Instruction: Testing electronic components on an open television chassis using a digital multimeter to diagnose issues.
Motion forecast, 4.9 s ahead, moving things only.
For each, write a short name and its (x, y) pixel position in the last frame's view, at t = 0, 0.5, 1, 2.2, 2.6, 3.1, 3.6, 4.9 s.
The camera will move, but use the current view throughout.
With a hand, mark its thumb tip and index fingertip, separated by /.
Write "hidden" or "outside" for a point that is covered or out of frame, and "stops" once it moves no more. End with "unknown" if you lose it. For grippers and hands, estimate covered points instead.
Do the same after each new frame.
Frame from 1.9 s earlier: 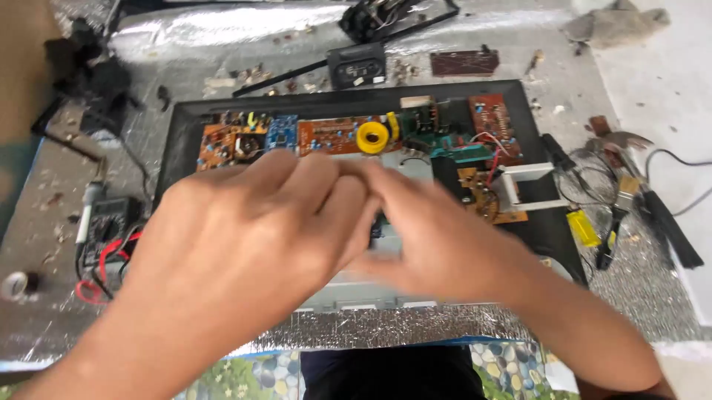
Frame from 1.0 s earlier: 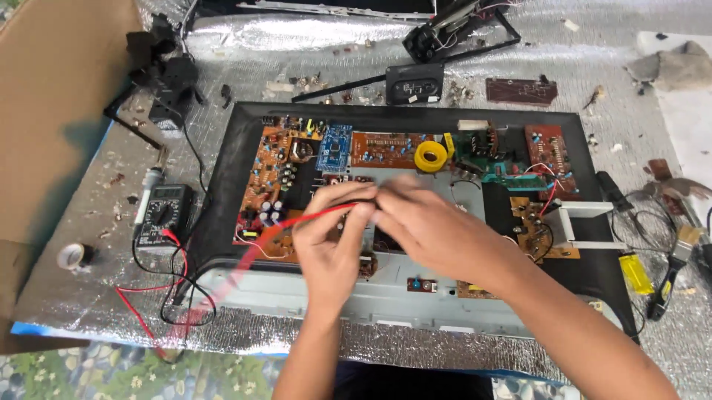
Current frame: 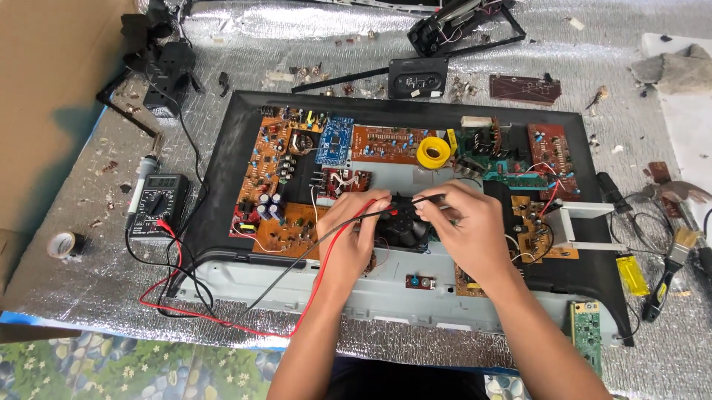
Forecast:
red multimeter probe: (385, 209) (354, 197) (285, 230) (321, 278) (326, 281) (329, 279) (329, 278) (342, 154)
black multimeter probe: (434, 199) (423, 194) (372, 218) (383, 289) (378, 289) (377, 287) (377, 288) (358, 163)
left hand: (384, 200)/(390, 194) (346, 197)/(357, 193) (277, 231)/(275, 221) (311, 288)/(308, 284) (322, 292)/(318, 286) (327, 291)/(322, 283) (325, 290)/(322, 283) (344, 142)/(342, 149)
right hand: (421, 200)/(414, 197) (408, 194)/(413, 183) (377, 223)/(370, 221) (390, 312)/(394, 301) (382, 309)/(386, 300) (382, 306)/(386, 298) (383, 309)/(387, 299) (371, 153)/(368, 160)

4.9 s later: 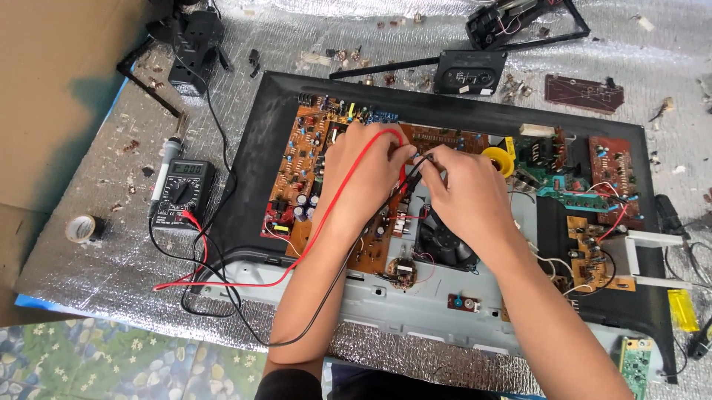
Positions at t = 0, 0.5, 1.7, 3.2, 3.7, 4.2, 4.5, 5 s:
red multimeter probe: (400, 164) (400, 168) (397, 173) (364, 154) (366, 156) (368, 160) (369, 161) (314, 141)
black multimeter probe: (415, 174) (415, 176) (417, 178) (392, 166) (391, 166) (389, 166) (389, 166) (382, 151)
left hand: (405, 152)/(400, 159) (405, 148)/(401, 156) (398, 153)/(390, 161) (363, 135)/(357, 147) (368, 141)/(360, 151) (368, 144)/(361, 152) (370, 143)/(363, 152) (298, 133)/(293, 128)
right hand: (433, 165)/(426, 172) (434, 167)/(425, 169) (431, 168)/(423, 168) (407, 152)/(397, 158) (402, 153)/(394, 156) (403, 154)/(394, 155) (402, 155)/(395, 156) (372, 155)/(366, 149)

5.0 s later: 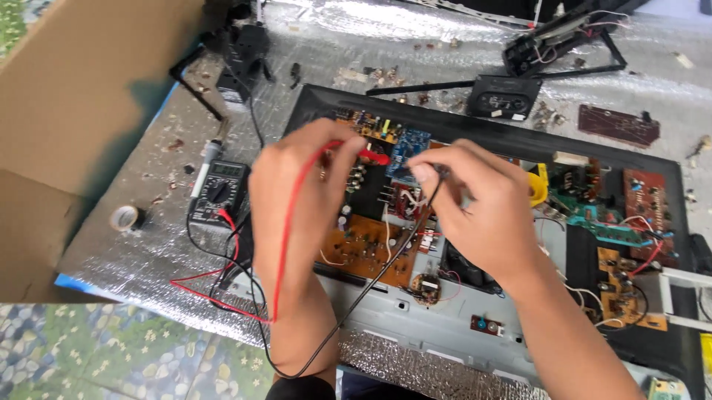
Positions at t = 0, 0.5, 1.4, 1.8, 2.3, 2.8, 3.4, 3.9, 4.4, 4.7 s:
red multimeter probe: (367, 154) (287, 179) (276, 192) (279, 191) (279, 191) (280, 190) (282, 189) (286, 168) (301, 165) (302, 163)
black multimeter probe: (428, 168) (330, 182) (309, 196) (311, 199) (309, 199) (309, 199) (310, 196) (320, 163) (327, 167) (327, 166)
left hand: (354, 147)/(350, 141) (277, 164)/(276, 169) (272, 167)/(269, 177) (276, 169)/(274, 175) (278, 171)/(274, 176) (280, 170)/(276, 176) (284, 165)/(280, 173) (283, 164)/(280, 161) (294, 154)/(296, 155) (298, 152)/(301, 153)
right hand: (419, 171)/(414, 165) (343, 167)/(334, 173) (316, 186)/(308, 190) (317, 188)/(308, 193) (315, 190)/(306, 193) (315, 190)/(306, 195) (315, 188)/(307, 191) (330, 154)/(318, 156) (339, 151)/(330, 157) (339, 151)/(330, 156)

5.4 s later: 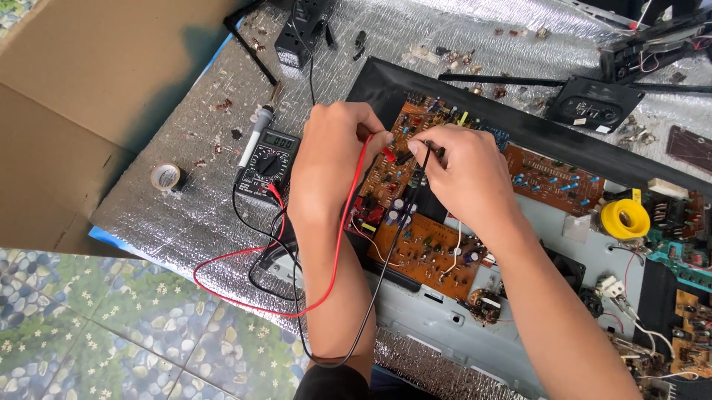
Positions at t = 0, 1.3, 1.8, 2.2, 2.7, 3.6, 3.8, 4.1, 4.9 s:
red multimeter probe: (383, 149) (393, 117) (405, 133) stops
black multimeter probe: (408, 154) (431, 122) (449, 135) (439, 135) (432, 142) stops
left hand: (379, 136)/(381, 138) (385, 114)/(388, 116) (398, 121)/(404, 128) (400, 127)/(402, 123) (397, 126)/(407, 128) stops
right hand: (426, 139)/(413, 145) (455, 112)/(440, 109) (455, 122)/(444, 125) (447, 133)/(445, 126) (447, 128)/(436, 129) (442, 134)/(429, 132) stops

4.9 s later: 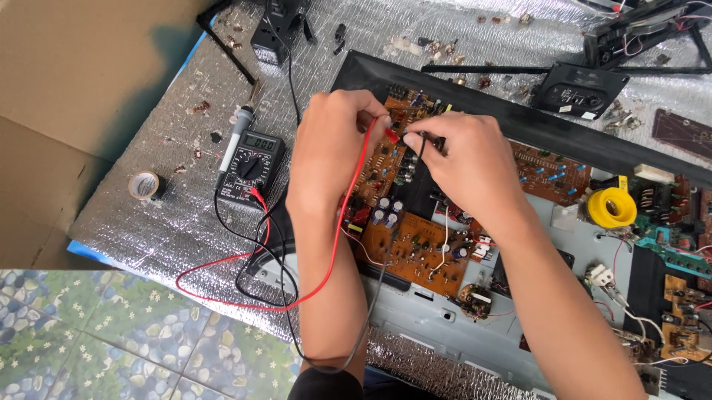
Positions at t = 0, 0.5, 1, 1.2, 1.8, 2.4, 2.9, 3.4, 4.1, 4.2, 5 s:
red multimeter probe: (388, 132) (384, 83) (391, 101) (392, 103) (390, 105) (392, 108) (394, 108) (395, 107) (396, 109) (401, 109) (398, 116)
black multimeter probe: (411, 138) (414, 81) (419, 98) (419, 100) (417, 102) (416, 106) (417, 107) (418, 108) (419, 108) (421, 108) (421, 115)
left hand: (376, 122)/(386, 127) (386, 93)/(389, 76) (378, 91)/(382, 89) (377, 96)/(383, 94) (375, 100)/(381, 98) (374, 102)/(382, 100) (379, 101)/(385, 99) (379, 99)/(385, 99) (383, 100)/(388, 104) (384, 100)/(390, 104) (385, 108)/(390, 110)
right hand: (423, 130)/(408, 129) (415, 84)/(410, 73) (434, 82)/(422, 86) (435, 84)/(421, 86) (431, 87)/(420, 90) (432, 90)/(416, 96) (431, 94)/(420, 92) (431, 92)/(420, 92) (434, 94)/(423, 95) (432, 96)/(424, 98) (435, 106)/(424, 107)

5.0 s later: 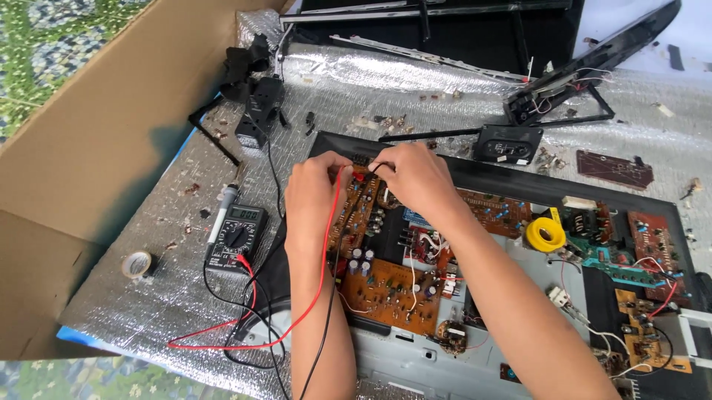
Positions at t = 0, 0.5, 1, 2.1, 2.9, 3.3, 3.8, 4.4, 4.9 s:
red multimeter probe: (354, 174) (352, 174) (354, 175) (392, 173) (456, 195) (447, 225) (482, 225) (558, 247) (550, 290)
black multimeter probe: (374, 172) (372, 168) (373, 172) (534, 344) (564, 325) (501, 307) (512, 300) (612, 256) (583, 276)
left hand: (343, 169)/(347, 170) (344, 173)/(348, 173) (345, 172)/(349, 173) (363, 200)/(360, 189) (401, 236)/(386, 238) (433, 245)/(404, 235) (451, 253)/(455, 243) (527, 308)/(517, 289) (540, 330)/(532, 302)
right hand: (383, 164)/(377, 166) (380, 162)/(373, 161) (376, 167)/(371, 167) (562, 394)/(531, 398) (551, 379)/(557, 348) (501, 318)/(512, 309) (504, 312)/(526, 298) (544, 307)/(557, 291) (533, 304)/(563, 278)

